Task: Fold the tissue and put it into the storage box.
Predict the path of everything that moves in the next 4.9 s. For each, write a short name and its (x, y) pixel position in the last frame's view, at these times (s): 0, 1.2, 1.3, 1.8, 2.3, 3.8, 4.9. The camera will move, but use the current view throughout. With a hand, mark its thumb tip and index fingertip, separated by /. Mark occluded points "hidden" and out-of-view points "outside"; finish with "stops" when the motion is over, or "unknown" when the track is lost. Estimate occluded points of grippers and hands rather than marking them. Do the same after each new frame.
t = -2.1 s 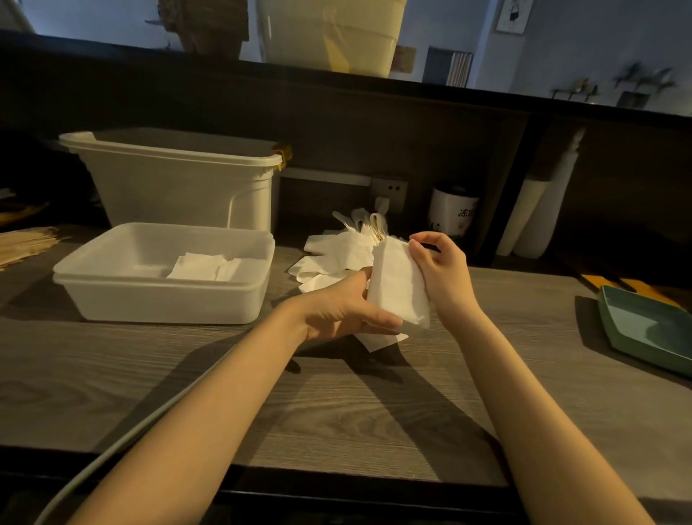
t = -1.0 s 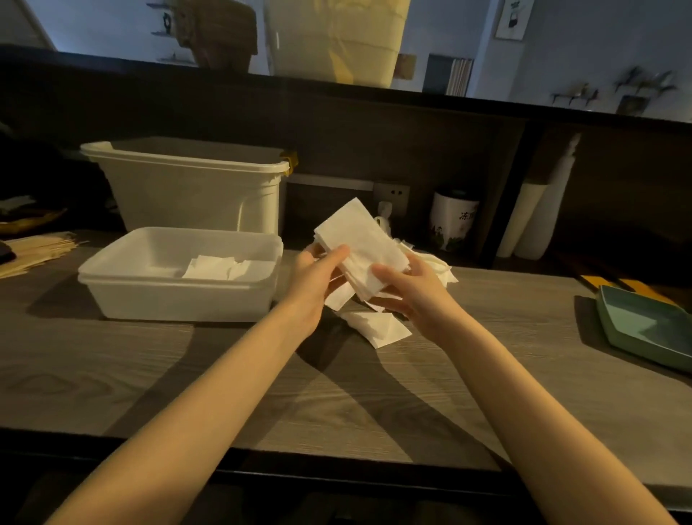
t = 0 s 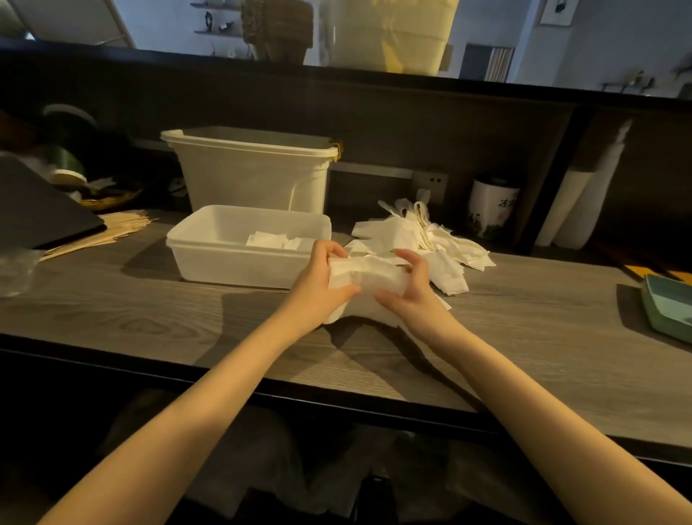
stack of folded white tissues: (367, 288) (337, 228) (322, 213) (247, 190) (218, 221) (231, 237) (231, 237)
left hand: (363, 282)/(347, 250) (324, 198)/(313, 199) (310, 186)/(299, 190) (215, 172)/(218, 179) (188, 183)/(199, 186) (250, 183)/(260, 190) (418, 284)/(415, 268)
right hand: (373, 291)/(393, 247) (340, 202)/(340, 218) (323, 200)/(324, 209) (257, 185)/(261, 196) (236, 231)/(230, 234) (277, 188)/(274, 199) (416, 287)/(413, 275)

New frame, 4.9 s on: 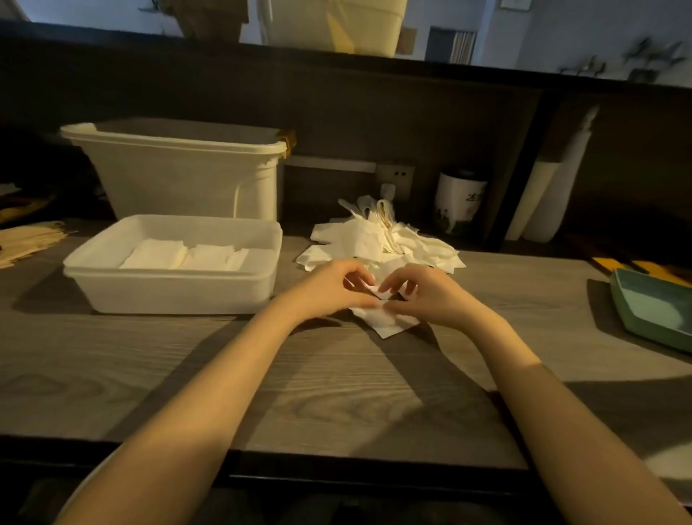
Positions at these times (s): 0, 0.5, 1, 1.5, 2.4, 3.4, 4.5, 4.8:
white tissue: (385, 314) (382, 311) (381, 279) (364, 273) (380, 283) (379, 294) (383, 309) (386, 316)
left hand: (382, 300)/(378, 281) (366, 290)/(371, 292) (371, 254)/(371, 253) (362, 252)/(362, 247) (386, 280)/(389, 266) (383, 275)/(382, 271) (392, 269)/(377, 294) (393, 276)/(390, 299)
right hand: (380, 302)/(377, 288) (386, 282)/(378, 281) (374, 273)/(383, 260) (380, 258)/(391, 235) (380, 258)/(383, 256) (383, 252)/(382, 258) (379, 252)/(378, 261) (375, 257)/(372, 262)

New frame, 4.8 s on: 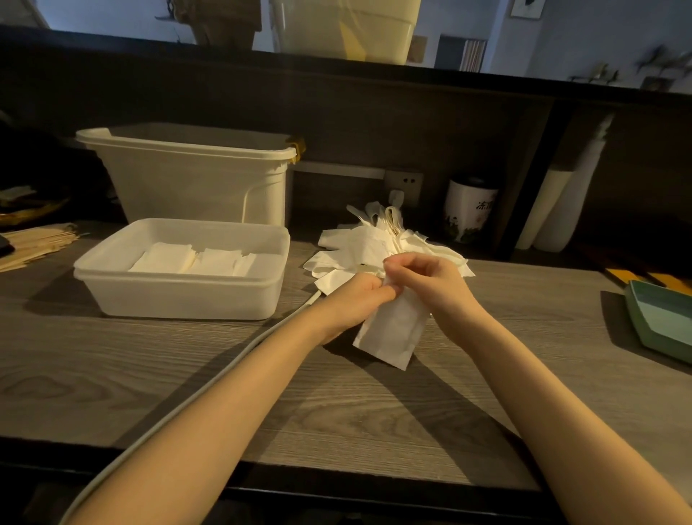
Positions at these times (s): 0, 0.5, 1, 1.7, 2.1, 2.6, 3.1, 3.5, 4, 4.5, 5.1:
white tissue: (394, 323) (367, 281) (354, 276) (336, 266) (348, 277) (355, 289) (345, 286) (339, 285) (350, 286) (363, 293) (377, 304)
white tissue: hidden (421, 289) (415, 287) (412, 246) (394, 264) (386, 287) (373, 279) (366, 276) (381, 283) (389, 293) (390, 296)
left hand: (401, 282)/(398, 306) (366, 250)/(371, 258) (347, 247)/(347, 252) (328, 239)/(327, 244) (348, 244)/(351, 251) (367, 268)/(372, 258) (351, 263)/(357, 254) (344, 252)/(354, 252) (375, 277)/(371, 252) (392, 282)/(386, 264) (397, 280)/(400, 271)
right hand: (384, 263)/(380, 268) (430, 249)/(422, 251) (419, 282)/(431, 276) (442, 227)/(436, 230) (422, 235)/(404, 236) (404, 250)/(406, 239) (376, 285)/(374, 279) (374, 289)/(373, 284) (413, 241)/(410, 235) (405, 253)/(405, 252) (399, 256)/(399, 263)

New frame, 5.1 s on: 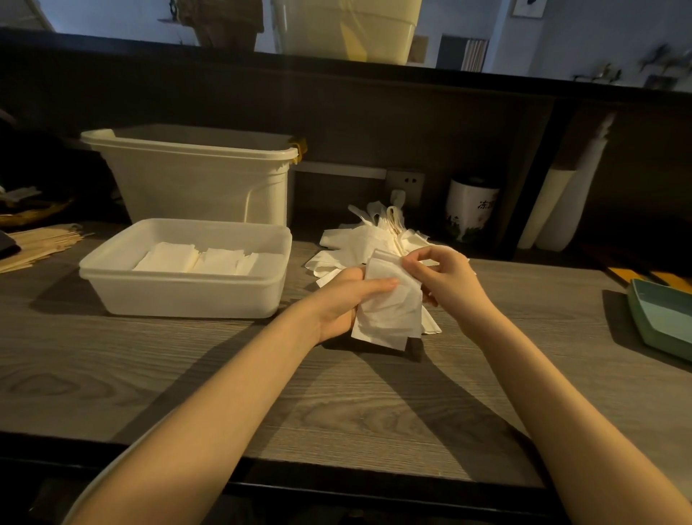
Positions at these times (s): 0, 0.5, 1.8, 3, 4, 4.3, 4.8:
white tissue: (378, 303) (367, 278) (378, 305) (344, 262) (341, 264) (362, 284) (390, 309)
white tissue: (429, 323) (429, 323) (429, 323) (388, 317) (403, 295) (411, 297) (395, 307)
left hand: (398, 279)/(402, 270) (361, 262)/(374, 264) (398, 283)/(399, 278) (342, 245)/(338, 248) (336, 247)/(335, 250) (368, 260)/(367, 260) (402, 276)/(405, 282)
right hand: (401, 256)/(400, 262) (415, 244)/(412, 248) (399, 259)/(401, 257) (384, 305)/(387, 294) (413, 255)/(410, 256) (412, 248)/(401, 247) (393, 261)/(399, 249)

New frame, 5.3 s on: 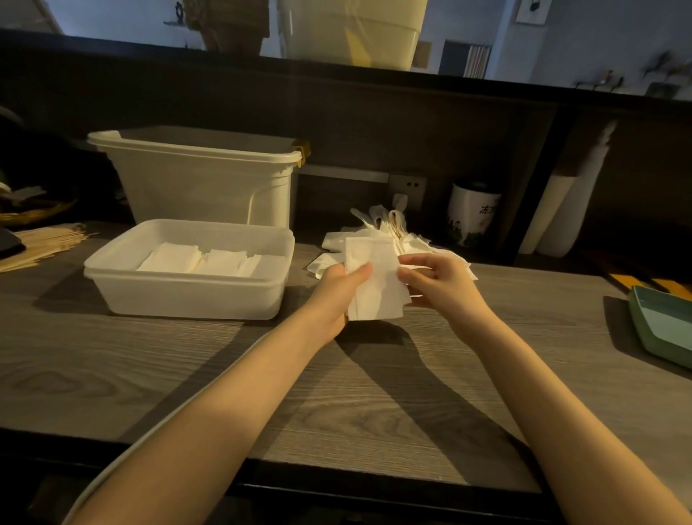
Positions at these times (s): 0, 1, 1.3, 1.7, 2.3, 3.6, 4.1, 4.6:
white tissue: (374, 279) (353, 253) (358, 250) (356, 258) (350, 259) (388, 306) (376, 277) (354, 260)
white tissue: hidden (400, 286) (403, 284) (405, 283) (416, 246) (398, 297) (376, 274) hidden
left hand: (373, 260)/(369, 257) (353, 236)/(349, 238) (358, 234)/(353, 235) (354, 243)/(350, 245) (346, 239)/(344, 243) (409, 267)/(409, 280) (378, 254)/(369, 262) (351, 245)/(346, 248)
right hand: (397, 266)/(395, 257) (411, 272)/(417, 267) (395, 288)/(412, 280) (413, 274)/(416, 277) (454, 227)/(453, 229) (400, 246)/(404, 236) (389, 245)/(397, 233) (405, 287)/(412, 274)

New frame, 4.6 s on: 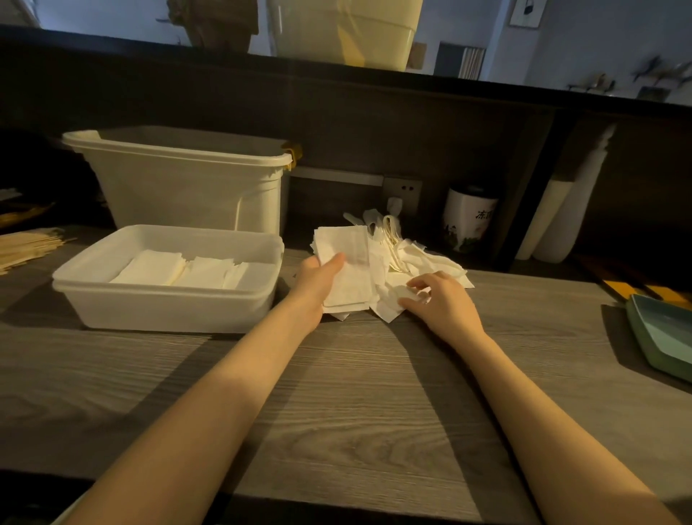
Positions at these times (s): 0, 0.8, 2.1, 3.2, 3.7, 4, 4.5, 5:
white tissue: (346, 268) (345, 269) (382, 290) (348, 274) (341, 275) (357, 278) (362, 271) (346, 262)
white tissue: (401, 297) (410, 270) (388, 286) (350, 272) (341, 271) hidden hidden hidden
white tissue: hidden (413, 296) hidden (404, 295) (420, 253) (383, 239) (363, 262) (347, 257)
left hand: (342, 253)/(338, 256) (338, 253)/(331, 250) (375, 264)/(380, 271) (346, 255)/(339, 254) (332, 254)/(326, 257) (338, 257)/(347, 262) (364, 258)/(361, 259) (340, 252)/(337, 250)
right hand: (399, 297)/(407, 282) (441, 252)/(439, 249) (417, 236)/(411, 232) (419, 299)/(412, 283) (445, 250)/(437, 239) (405, 247)/(402, 233) (383, 264)/(377, 253) (404, 295)/(408, 281)

